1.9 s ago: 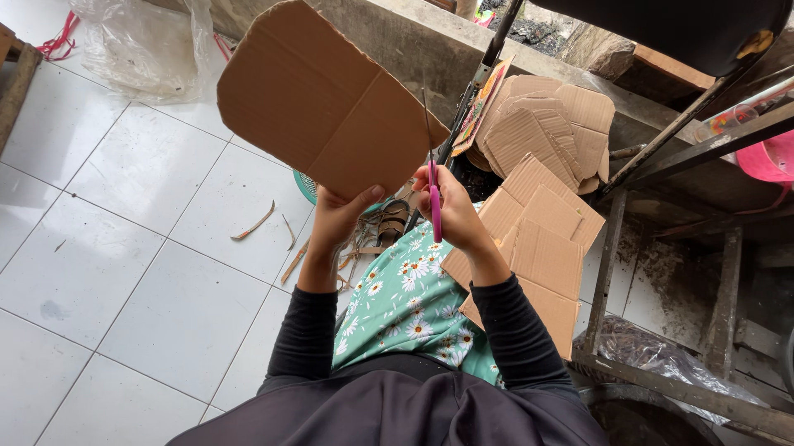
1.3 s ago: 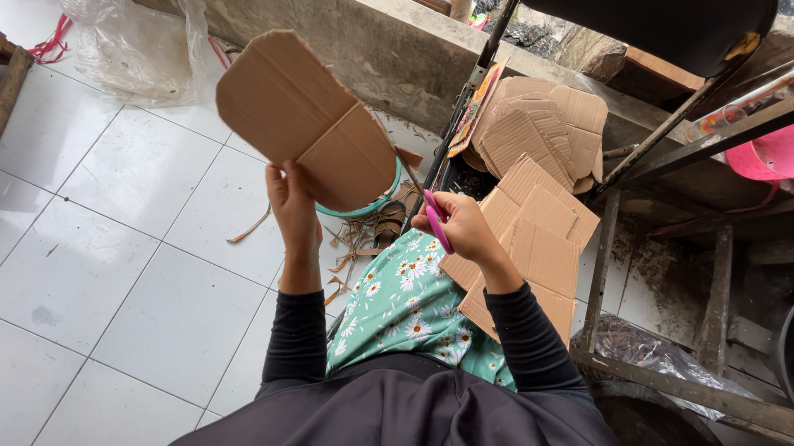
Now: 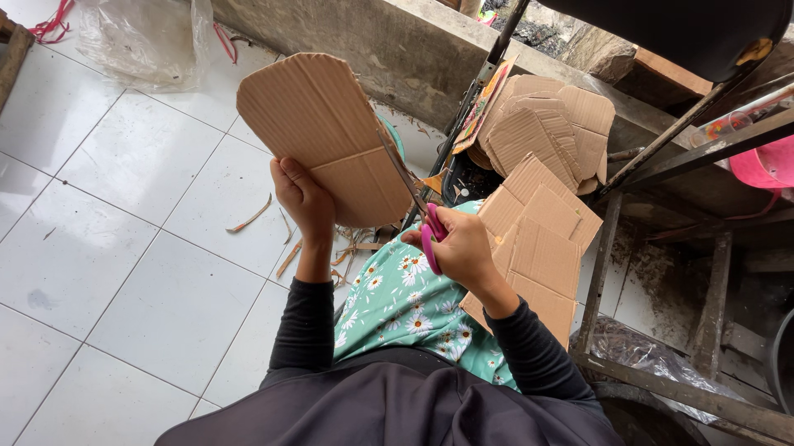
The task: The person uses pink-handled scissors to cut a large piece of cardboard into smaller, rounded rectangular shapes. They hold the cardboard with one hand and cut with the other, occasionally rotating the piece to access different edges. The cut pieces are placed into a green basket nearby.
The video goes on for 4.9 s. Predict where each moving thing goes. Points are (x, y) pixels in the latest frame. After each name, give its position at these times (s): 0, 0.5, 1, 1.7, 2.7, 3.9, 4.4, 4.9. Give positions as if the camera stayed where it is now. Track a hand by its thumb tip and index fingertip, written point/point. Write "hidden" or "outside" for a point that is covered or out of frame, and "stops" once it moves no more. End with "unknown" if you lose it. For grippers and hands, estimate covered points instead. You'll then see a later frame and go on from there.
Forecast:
pink-handled scissors: (422, 208) (427, 209) (433, 209) (438, 210) (440, 198) (428, 176) (415, 191) (469, 192)
brown cardboard piece: (328, 144) (342, 153) (361, 169) (365, 177) (369, 184) (361, 184) (332, 192) (358, 145)
left hand: (286, 159)/(305, 162) (299, 165)/(312, 175) (316, 171)/(325, 179) (317, 180)/(320, 194) (319, 180)/(322, 196) (317, 175)/(314, 191) (296, 165)/(296, 176) (328, 149)/(337, 153)
right hand: (399, 239)/(429, 233) (403, 236)/(425, 235) (410, 236)/(427, 240) (421, 225)/(422, 225) (431, 225)/(425, 232) (426, 196)/(419, 206) (407, 206)/(404, 210) (461, 203)/(446, 211)

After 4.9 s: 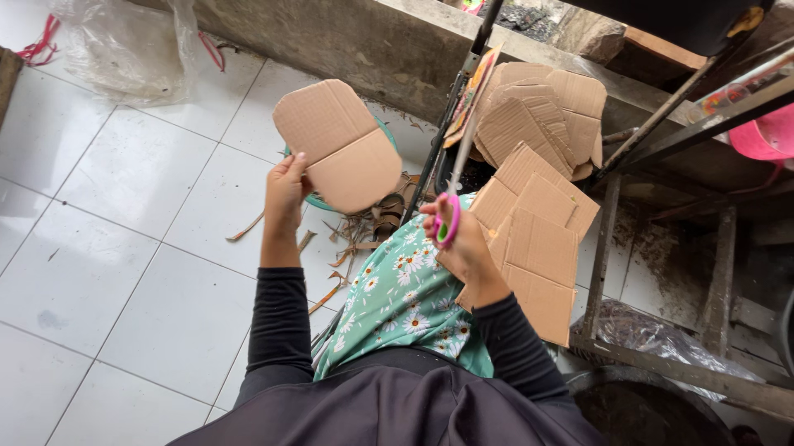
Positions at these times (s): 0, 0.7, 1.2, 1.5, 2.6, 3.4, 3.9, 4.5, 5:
pink-handled scissors: (454, 186) (563, 306) (573, 320) (579, 308) (464, 280) (447, 306) (440, 308) (442, 316) (443, 309)
brown cardboard piece: (337, 145) (530, 119) (528, 126) stops
brown cardboard piece: (531, 273) (531, 273) (530, 271) (521, 240) (364, 166) (349, 199) (322, 208) (352, 236) (347, 229)
left hand: (306, 152)/(317, 155) (518, 169)/(502, 147) (504, 255)/(498, 221) (482, 227)/(480, 213) (310, 177)/(324, 166) (295, 195)/(306, 180) (269, 204)/(285, 193) (290, 215)/(299, 199) (287, 212)/(298, 202)
right hand: (446, 198)/(432, 207) (538, 308)/(530, 307) (545, 320)/(550, 325) (539, 307)/(541, 300) (451, 327)/(456, 294) (432, 346)/(432, 321) (433, 336)/(430, 332) (420, 354)/(429, 326) (431, 335)/(430, 328)

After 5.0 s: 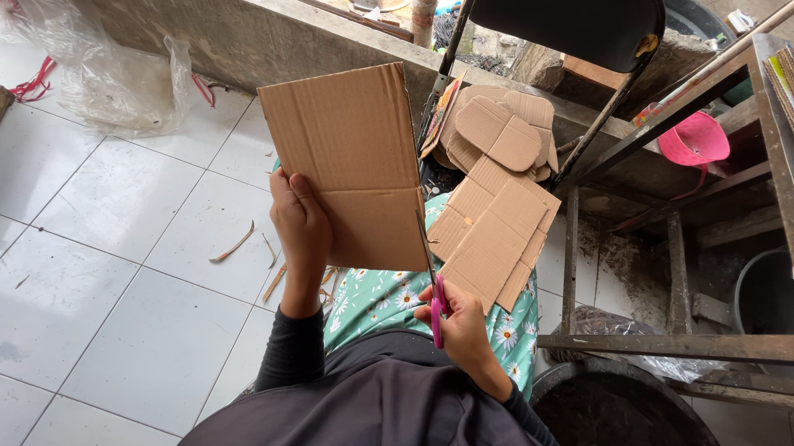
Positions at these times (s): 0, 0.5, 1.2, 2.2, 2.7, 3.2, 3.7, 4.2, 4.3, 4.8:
pink-handled scissors: (433, 279) (436, 263) (450, 279) (439, 248) (401, 194) (401, 176) (406, 147) (411, 136) (411, 135) (420, 144)
brown cardboard piece: (349, 171) (355, 173) (385, 189) (366, 175) (335, 159) (343, 160) (353, 144) (355, 145) (354, 143) (336, 142)
left hand: (294, 174)/(302, 171) (300, 175)/(306, 173) (329, 184)/(325, 175) (312, 174)/(311, 168) (291, 161)/(293, 161) (303, 158)/(304, 161) (314, 141)/(313, 143) (318, 132)/(313, 129) (317, 130)/(311, 126) (302, 116)/(293, 112)
right hand: (422, 303)/(421, 298) (415, 290)/(421, 286) (421, 292)/(426, 284) (421, 262)/(413, 253) (392, 197)/(401, 218) (391, 178)/(397, 196) (395, 151)/(399, 168) (404, 147)/(404, 162) (405, 147)/(405, 165) (410, 156)/(415, 168)

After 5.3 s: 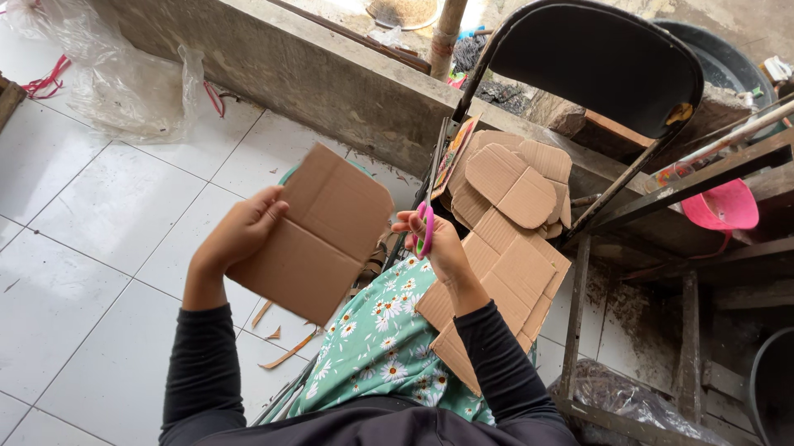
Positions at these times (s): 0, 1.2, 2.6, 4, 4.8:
pink-handled scissors: (428, 204) (500, 333) (423, 290) (418, 246) (427, 260)
brown cardboard piece: (311, 233) (299, 194) (319, 174) (327, 219) (358, 234)
left hand: (284, 201)/(289, 190) (374, 243)/(365, 219) (306, 229)/(289, 208) (268, 217)/(284, 219) (292, 219)/(302, 223)
right hand: (415, 217)/(404, 222) (455, 312)/(457, 266) (412, 304)/(412, 311) (397, 276)/(403, 252) (416, 282)/(412, 288)

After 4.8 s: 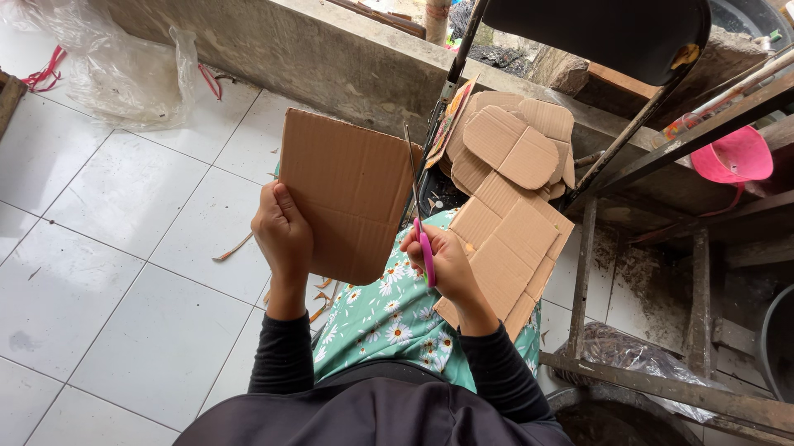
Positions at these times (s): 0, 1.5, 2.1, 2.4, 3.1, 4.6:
pink-handled scissors: (418, 221) (490, 200) (439, 236) (441, 239) (447, 243) (408, 217)
brown cardboard piece: (347, 198) (404, 147) (350, 173) (355, 177) (349, 182) (289, 116)
left hand: (279, 185)/(291, 191) (378, 232)/(365, 234) (383, 222)/(384, 203) (384, 230)/(386, 208) (382, 240)/(384, 216) (265, 165)/(276, 157)
right hand: (408, 242)/(406, 249) (445, 206)/(455, 205) (430, 258)/(413, 244) (433, 267)/(412, 254) (447, 272)/(418, 258) (397, 236)/(395, 238)

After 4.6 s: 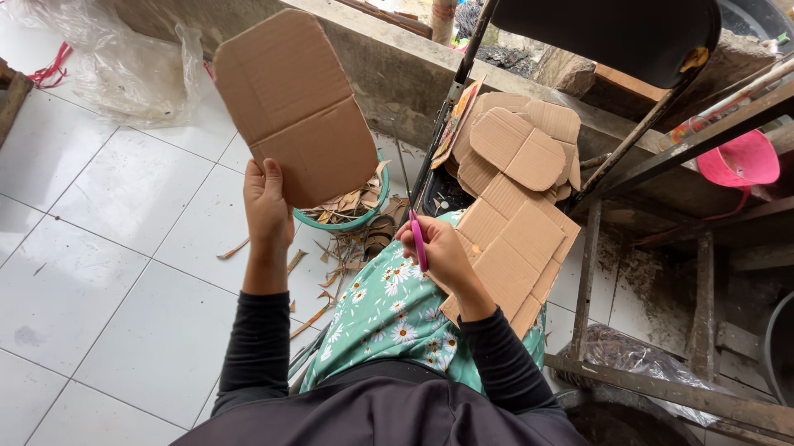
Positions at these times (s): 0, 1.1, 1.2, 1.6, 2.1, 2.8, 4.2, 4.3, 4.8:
pink-handled scissors: (413, 214) (432, 239) (432, 239) (423, 249) (423, 258) (426, 256) (436, 259) (431, 260) (425, 259)
brown cardboard piece: (296, 111) (341, 148) (330, 151) (329, 151) (337, 159) (354, 166) (352, 146) (343, 142) (341, 146)
left hand: (272, 160)/(282, 153) (330, 191)/(310, 174) (330, 191)/(310, 173) (296, 191)/(309, 175) (297, 194)/(317, 195) (331, 211)/(347, 206) (317, 188)/(322, 178) (307, 183)/(314, 174) (295, 174)/(303, 174)
right hand: (402, 233)/(399, 235) (418, 259)/(409, 249) (419, 260)/(410, 250) (408, 273)/(407, 258) (407, 290)/(410, 273) (406, 278)/(406, 270) (417, 278)/(414, 283) (413, 281)/(411, 285) (405, 284)/(405, 286)

